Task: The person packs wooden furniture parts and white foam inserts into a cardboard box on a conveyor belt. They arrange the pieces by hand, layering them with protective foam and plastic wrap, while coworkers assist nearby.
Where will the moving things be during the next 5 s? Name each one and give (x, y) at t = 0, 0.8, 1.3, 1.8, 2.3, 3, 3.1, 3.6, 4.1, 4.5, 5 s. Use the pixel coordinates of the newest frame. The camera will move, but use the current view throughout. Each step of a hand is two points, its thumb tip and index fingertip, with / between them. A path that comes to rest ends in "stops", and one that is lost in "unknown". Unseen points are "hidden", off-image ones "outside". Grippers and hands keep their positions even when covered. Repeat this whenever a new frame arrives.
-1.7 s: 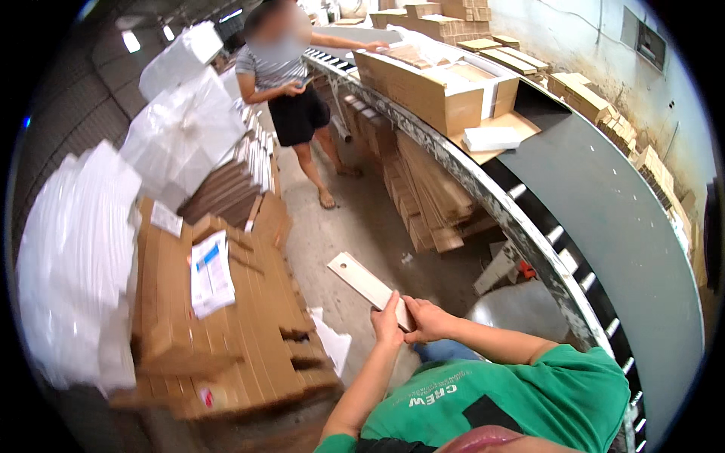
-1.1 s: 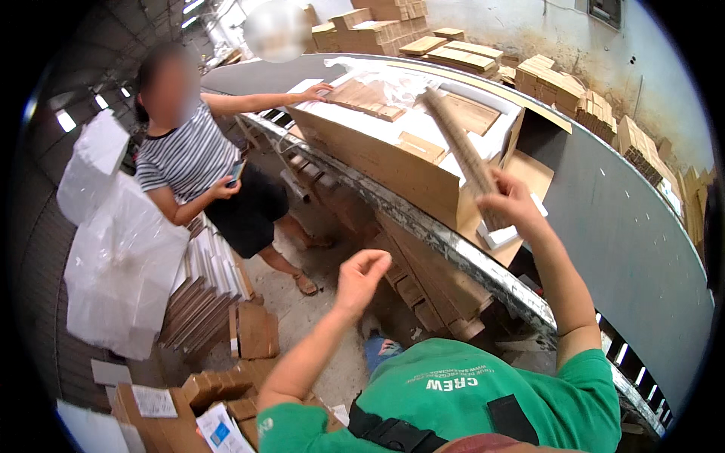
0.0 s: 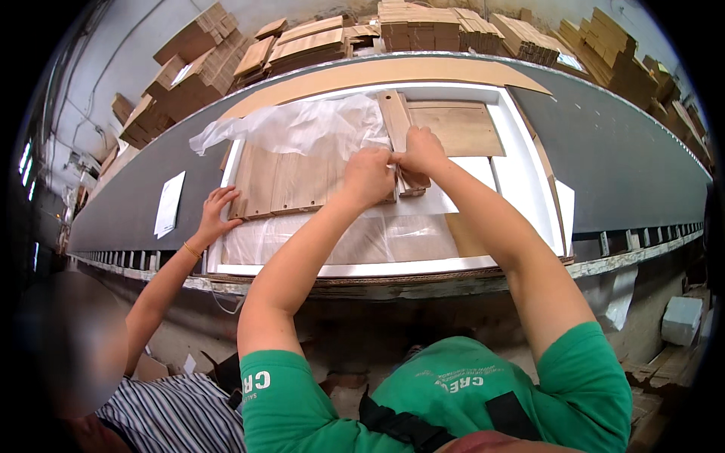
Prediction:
left hand: (388, 169)/(389, 162) (408, 198)/(412, 187) (408, 174)/(404, 154) (554, 244)/(555, 231) (599, 287)/(601, 282) (576, 314)/(572, 312) (570, 308)/(567, 306) (565, 288)/(566, 284) (572, 286)/(570, 285) (569, 286)/(567, 284) (548, 297)/(546, 294)
right hand: (392, 154)/(414, 140) (425, 161)/(428, 153) (469, 181)/(461, 166) (554, 347)/(554, 342) (568, 375)/(568, 374) (587, 315)/(587, 312) (583, 306)/(583, 302) (581, 286)/(582, 283) (579, 286)/(580, 283) (581, 285)/(582, 281) (586, 289)/(585, 284)

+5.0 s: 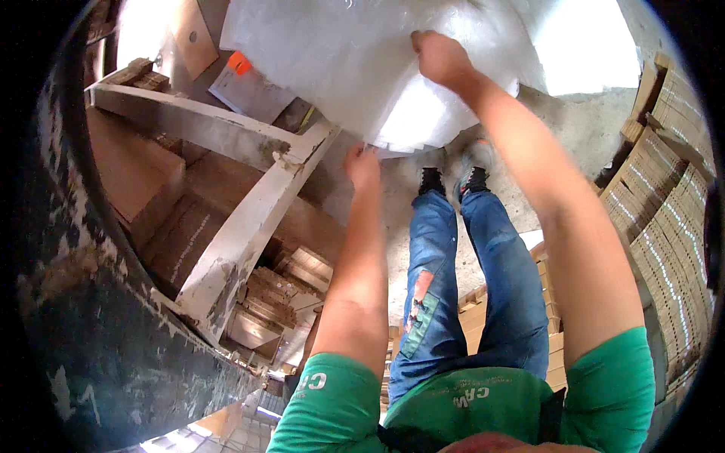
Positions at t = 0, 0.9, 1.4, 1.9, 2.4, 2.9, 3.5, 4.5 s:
short white foam strip: hidden hidden hidden (458, 235) (637, 115) (618, 118) (596, 122) (640, 417)
left hand: (369, 151)/(362, 145) (363, 149)/(353, 139) (350, 160)/(346, 149) (445, 226)/(470, 208) (606, 134)/(612, 116) (588, 125)/(593, 111) (570, 120)/(583, 104) (617, 430)/(632, 407)
right hand: (421, 55)/(409, 46) (363, 157)/(366, 158) (364, 186)/(368, 177) (527, 307)/(542, 275) (615, 64)/(609, 48) (610, 67)/(606, 54) (610, 81)/(611, 70) (557, 439)/(576, 416)

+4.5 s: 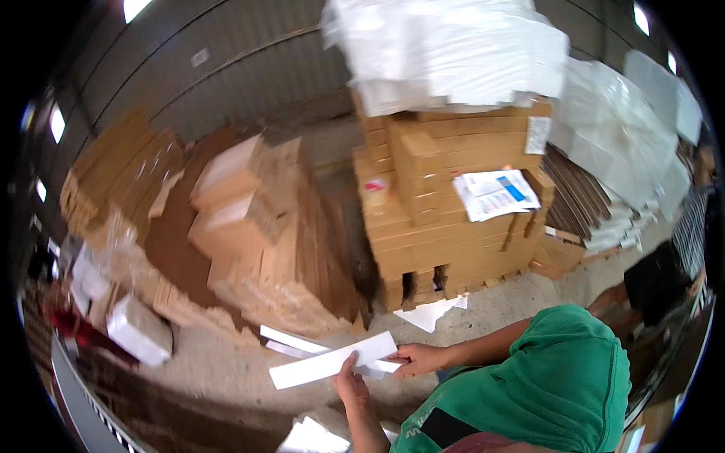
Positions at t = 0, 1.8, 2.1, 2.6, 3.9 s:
short white foam strip: (333, 360) (364, 114) (379, 94) (419, 120) (540, 303)
pair of long thin white foam strips: (328, 354) (352, 80) (352, 56) (412, 76) (541, 312)
wide white foam slab: hidden (402, 28) outside (513, 64) (609, 339)
left hand: (350, 358)/(343, 350) (392, 109)/(384, 97) (408, 83)/(395, 66) (447, 130)/(420, 103) (525, 306)/(523, 305)
right hand: (396, 375)/(387, 365) outside outside (574, 95)/(575, 82) (606, 360)/(604, 363)

